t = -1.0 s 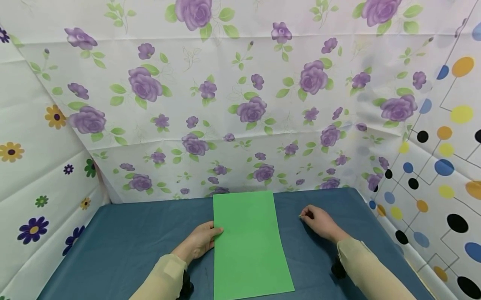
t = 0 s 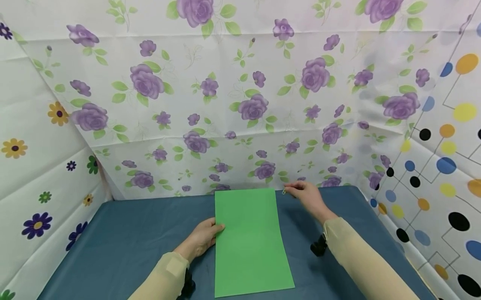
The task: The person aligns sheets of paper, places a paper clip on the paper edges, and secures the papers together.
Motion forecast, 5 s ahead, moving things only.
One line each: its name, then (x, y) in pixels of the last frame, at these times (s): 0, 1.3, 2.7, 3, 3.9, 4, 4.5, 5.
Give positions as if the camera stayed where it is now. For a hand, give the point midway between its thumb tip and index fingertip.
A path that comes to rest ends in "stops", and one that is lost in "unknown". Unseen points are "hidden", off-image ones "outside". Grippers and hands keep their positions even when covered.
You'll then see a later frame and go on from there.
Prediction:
small paper clip: (284, 192) (232, 182) (221, 188) stops
right hand: (281, 186) (228, 178) (218, 184) (218, 185) (217, 187) (217, 187) (217, 187) (221, 187)

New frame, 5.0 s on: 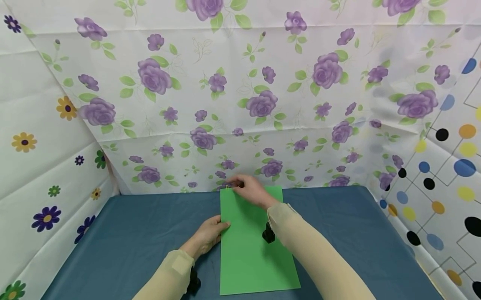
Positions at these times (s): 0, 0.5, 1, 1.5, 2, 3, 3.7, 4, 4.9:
left hand: (229, 217) (229, 217) (229, 217) (229, 217) (229, 218) (228, 218) (228, 218) (229, 218) (230, 232)
right hand: (228, 184) (229, 186) (229, 187) (230, 188) (229, 189) (270, 182) (272, 220) (274, 225) (278, 226)

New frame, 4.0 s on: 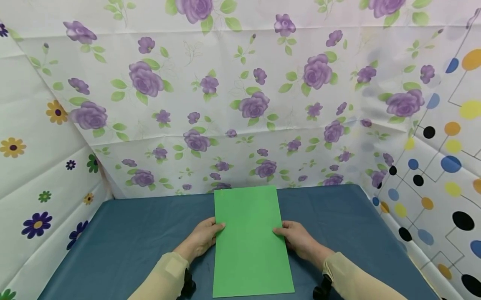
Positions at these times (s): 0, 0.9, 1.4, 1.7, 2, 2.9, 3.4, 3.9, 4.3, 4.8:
left hand: (224, 219) (225, 233) (221, 235) (221, 235) (221, 234) (216, 232) (214, 233) (214, 236) stops

